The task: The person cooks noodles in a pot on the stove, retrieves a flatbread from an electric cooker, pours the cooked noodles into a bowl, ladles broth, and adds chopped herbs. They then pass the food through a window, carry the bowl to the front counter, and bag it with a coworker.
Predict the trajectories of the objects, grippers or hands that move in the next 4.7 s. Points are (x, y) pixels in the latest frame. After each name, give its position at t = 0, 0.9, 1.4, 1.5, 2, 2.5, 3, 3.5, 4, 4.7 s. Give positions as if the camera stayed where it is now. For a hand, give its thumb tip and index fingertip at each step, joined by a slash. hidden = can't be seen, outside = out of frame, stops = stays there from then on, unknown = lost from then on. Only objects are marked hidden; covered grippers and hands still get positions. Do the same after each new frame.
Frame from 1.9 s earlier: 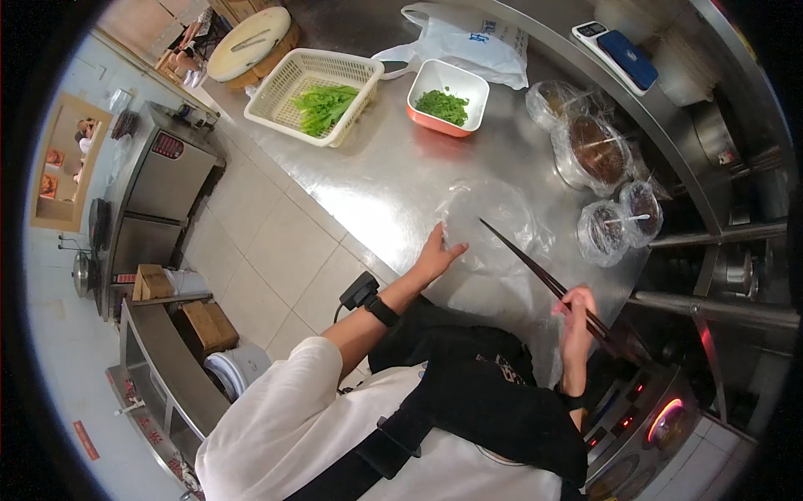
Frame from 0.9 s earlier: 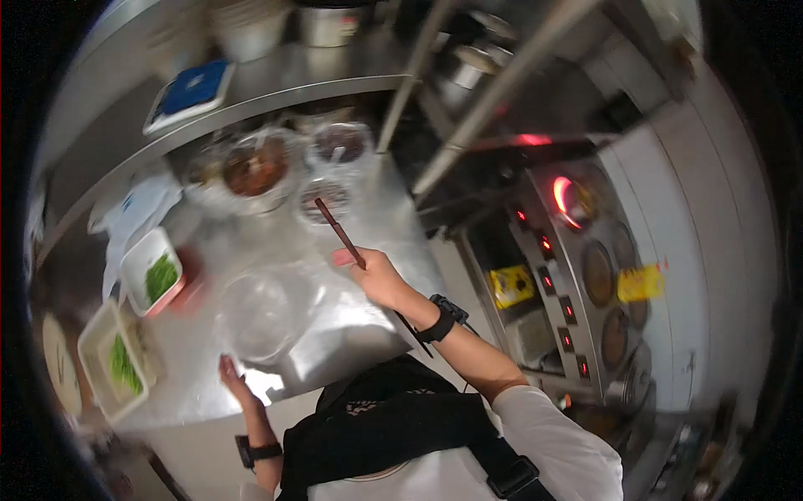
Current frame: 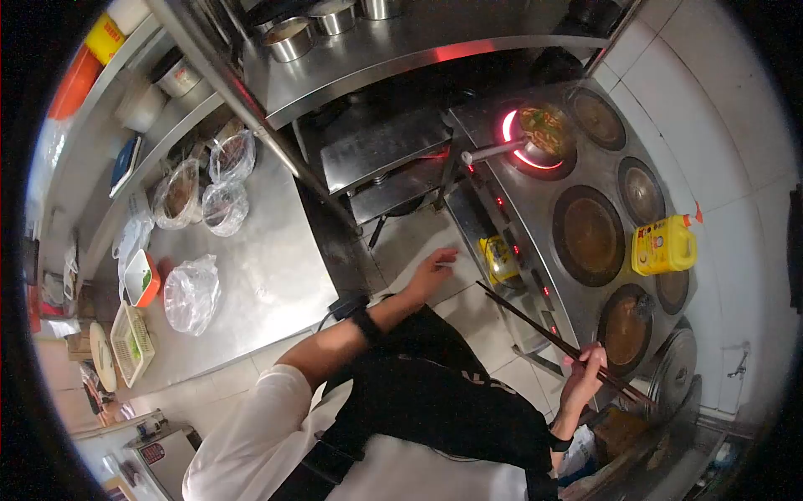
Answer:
long dark chopsticks: (567, 347) (612, 168) (584, 146) (590, 145) (618, 149) (598, 146) (602, 153) (627, 174) (631, 181) (633, 200)
left hand: (447, 273)/(455, 253) (516, 233)/(511, 213) (494, 233)/(499, 216) (472, 226)/(475, 215) (448, 157)/(449, 152) (504, 181)/(499, 163) (505, 181)/(500, 162) (505, 180)/(500, 161) (510, 177)/(505, 168) (530, 169)/(520, 172)
right hand: (598, 351)/(586, 360) (640, 180)/(630, 174) (587, 140)/(580, 142) (602, 142)/(593, 145) (622, 144)/(611, 146) (610, 144)/(601, 142) (611, 151)/(601, 150) (636, 169)/(623, 169) (642, 177)/(631, 177) (662, 218)/(651, 214)

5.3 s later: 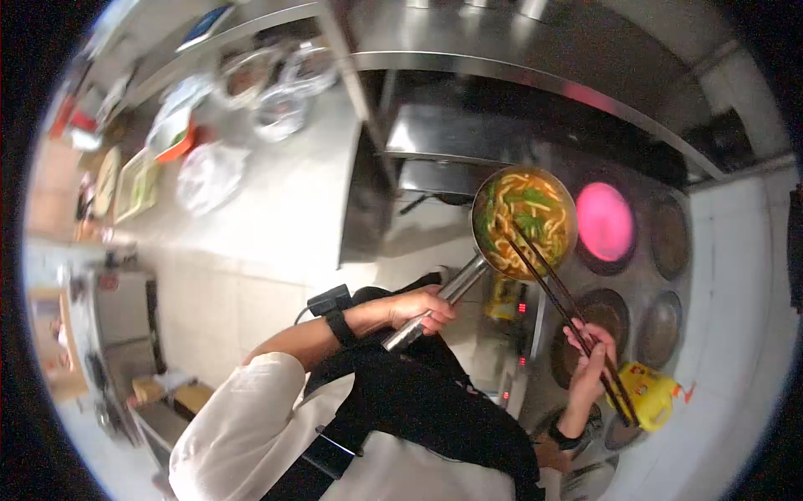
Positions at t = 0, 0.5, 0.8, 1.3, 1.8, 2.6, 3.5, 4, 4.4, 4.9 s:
long dark chopsticks: (577, 323) (267, 254) (199, 210) (187, 147) (188, 139) (195, 142) (187, 170) (177, 167) (168, 174) (169, 163)
steel saucepan with long handle: (523, 222) (247, 224) (178, 221) (158, 185) (162, 171) (175, 156) (161, 140) (152, 150) stops
noodles with greens: (526, 223) (211, 240) (153, 238) (142, 193) (153, 175) (169, 186) (171, 183) (163, 184) stops
left hand: (453, 312)/(452, 307) (223, 342)/(220, 340) (169, 317)/(171, 315) (149, 257)/(149, 257) (148, 239)/(149, 237) (154, 234)/(158, 223) (142, 220)/(144, 210) (139, 225)/(141, 217) stops
right hand: (611, 352)/(598, 331) (262, 246)/(264, 249) (181, 198)/(186, 210) (170, 131)/(172, 143) (174, 123)/(176, 132) (186, 121)/(187, 132) (171, 161)/(177, 173) (165, 153)/(170, 163) (155, 165)/(161, 176) (153, 155)/(160, 165)

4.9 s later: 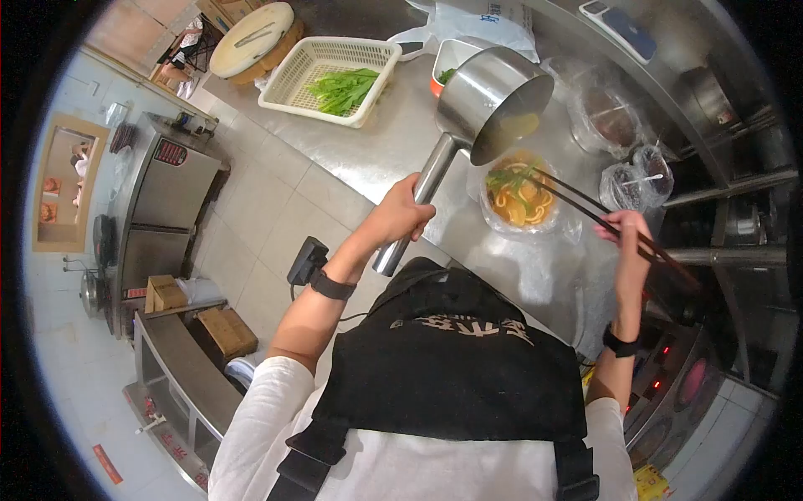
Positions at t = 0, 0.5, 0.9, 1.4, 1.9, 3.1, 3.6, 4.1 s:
long dark chopsticks: (615, 225) (615, 249) (616, 233) (618, 248) (597, 265) (575, 221) stops
steel saucepan with long handle: (494, 103) (499, 105) (517, 126) (499, 107) (487, 107) (354, 214) (259, 489) outside
left hand: (431, 211)/(431, 194) (433, 212)/(434, 188) (436, 224)/(441, 199) (424, 210)/(427, 188) (422, 208)/(425, 186) (374, 338)/(374, 334) (334, 494)/(331, 480) outside
right hand: (631, 213)/(613, 221) (635, 242)/(617, 251) (638, 233)/(622, 238) (639, 248)/(623, 250) (607, 258)/(593, 268) (570, 286)/(561, 276) (361, 500)/(362, 494) outside

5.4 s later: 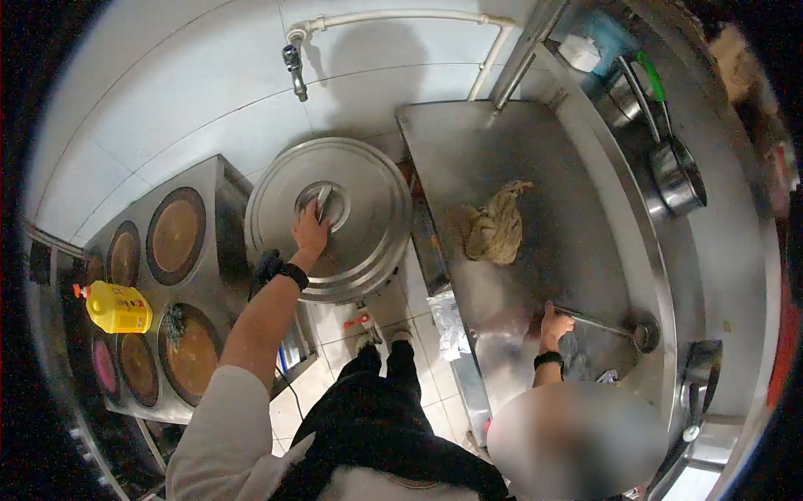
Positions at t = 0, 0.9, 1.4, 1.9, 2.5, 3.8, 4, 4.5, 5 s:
large round steel lid: (327, 215) (472, 211) (447, 212) stops
long steel ladle: (602, 326) (577, 332) (516, 268) (346, 247) (330, 274) hidden hidden hidden hidden
left hand: (322, 219)/(313, 203) (468, 236)/(469, 220) (384, 336)/(387, 319) (316, 410)/(316, 405) (367, 497)/(369, 492) outside outside outside outside
right hand: (549, 304)/(571, 318) (547, 377)/(577, 354) (522, 398)/(536, 359) (359, 259)/(358, 254) (367, 286)/(363, 281) unknown

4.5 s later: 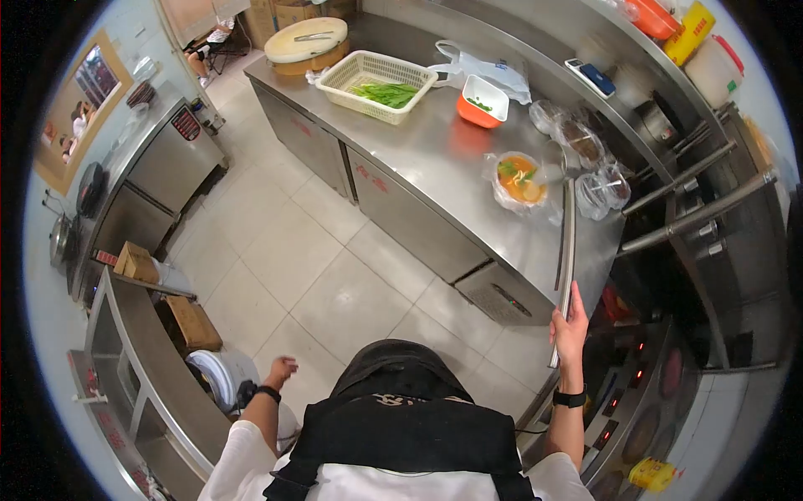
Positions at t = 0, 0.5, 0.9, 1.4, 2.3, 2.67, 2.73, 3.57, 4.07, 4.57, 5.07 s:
long steel ladle: (567, 257) (593, 361) outside outside hidden hidden hidden hidden hidden hidden hidden
left hand: (292, 367)/(294, 362) (363, 341)/(367, 338) (412, 371)/(415, 372) (498, 461)/(498, 463) outside outside outside/(481, 500) (399, 450)/(401, 446) (468, 251)/(465, 250) (476, 186)/(475, 186) (414, 127)/(422, 132)
right hand: (555, 313)/(575, 285) (576, 438)/(583, 412) outside outside outside outside outside (546, 475)/(548, 470) (542, 245)/(536, 244) (519, 233)/(518, 232) (474, 100)/(474, 92)

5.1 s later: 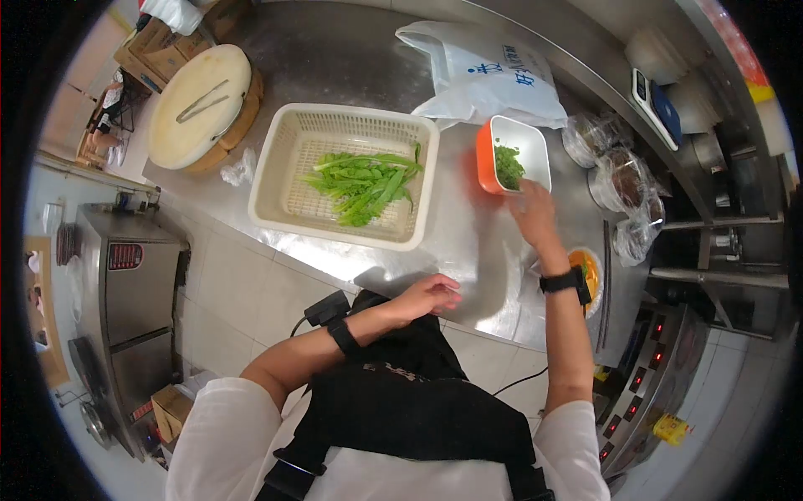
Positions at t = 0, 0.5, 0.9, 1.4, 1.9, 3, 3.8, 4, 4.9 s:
bowl lined with clear plastic: (585, 278) (585, 278) (585, 278) (585, 278) (585, 278) (585, 278) (585, 278) (578, 284) (556, 305)
noodles with greens: (586, 277) (586, 277) (586, 277) (586, 277) (586, 277) (586, 277) (586, 277) (586, 277) (562, 307)
orange and white square container: (513, 157) (479, 207) stops
pinch of chopped herbs: hidden hidden (477, 202) (550, 223) (579, 280) (579, 280) (579, 280) (579, 280) (563, 304)
left hand: (452, 294)/(460, 287) (458, 259)/(439, 216) (455, 261)/(441, 214) (464, 262)/(445, 221) (461, 275)/(459, 265) (461, 291)/(467, 289) (538, 288)/(543, 281) (549, 285)/(550, 280) (524, 311)/(523, 310)
right hand: (523, 204)/(523, 187) (483, 213)/(486, 188) (476, 205)/(481, 193) (555, 226)/(556, 220) (603, 289)/(605, 279) (588, 298)/(590, 288) (610, 296)/(610, 285) (614, 295)/(613, 289) (598, 314)/(600, 307)

